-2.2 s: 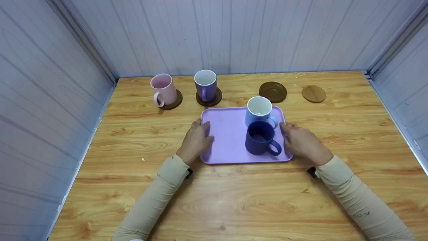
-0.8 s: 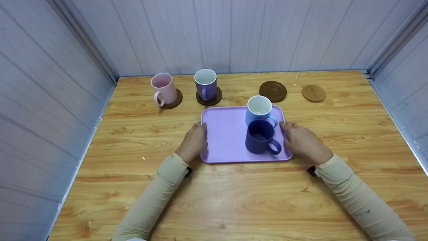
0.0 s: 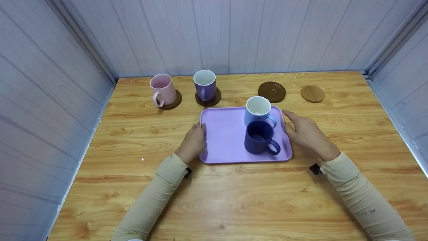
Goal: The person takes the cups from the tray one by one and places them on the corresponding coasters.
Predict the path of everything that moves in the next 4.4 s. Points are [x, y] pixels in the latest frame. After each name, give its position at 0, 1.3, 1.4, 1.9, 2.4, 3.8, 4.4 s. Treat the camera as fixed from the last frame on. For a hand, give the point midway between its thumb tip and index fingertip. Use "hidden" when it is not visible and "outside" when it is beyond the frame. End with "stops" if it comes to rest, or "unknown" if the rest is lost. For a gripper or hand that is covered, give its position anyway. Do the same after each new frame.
light blue mug: [258, 111] [258, 111] [258, 111] [258, 111] [261, 109] [281, 75] [280, 70]
right hand: [281, 116] [268, 122] [268, 122] [269, 123] [272, 121] [287, 87] [284, 81]

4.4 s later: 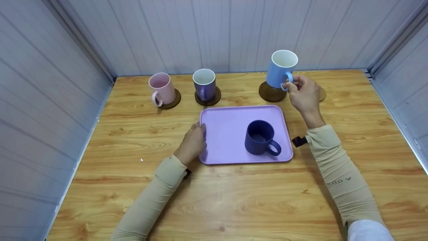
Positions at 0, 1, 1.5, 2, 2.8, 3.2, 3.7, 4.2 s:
light blue mug: [282, 69] [277, 77] [276, 80] stops
right hand: [285, 80] [280, 88] [279, 90] [277, 91] [278, 94] [278, 94] [284, 87] [282, 97]

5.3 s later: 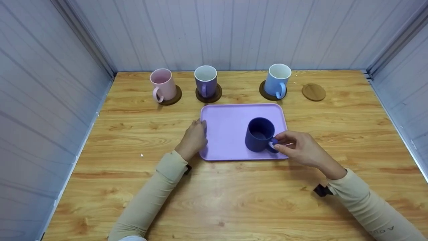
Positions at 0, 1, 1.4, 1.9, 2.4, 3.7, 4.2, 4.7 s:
dark navy mug: [260, 135] [260, 134] [260, 134] [260, 134] [258, 133] [278, 96] [295, 80] [313, 64]
right hand: [272, 143] [270, 147] [271, 148] [271, 148] [270, 144] [295, 99] [312, 85] [327, 71]

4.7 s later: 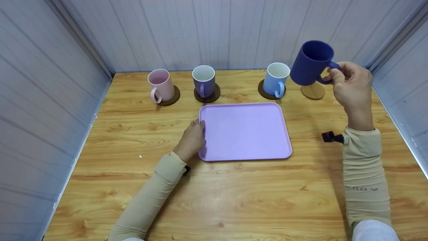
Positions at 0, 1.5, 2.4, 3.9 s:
dark navy mug: [312, 63] [321, 77] [320, 80] [320, 82]
right hand: [325, 69] [326, 83] [323, 87] [347, 74]

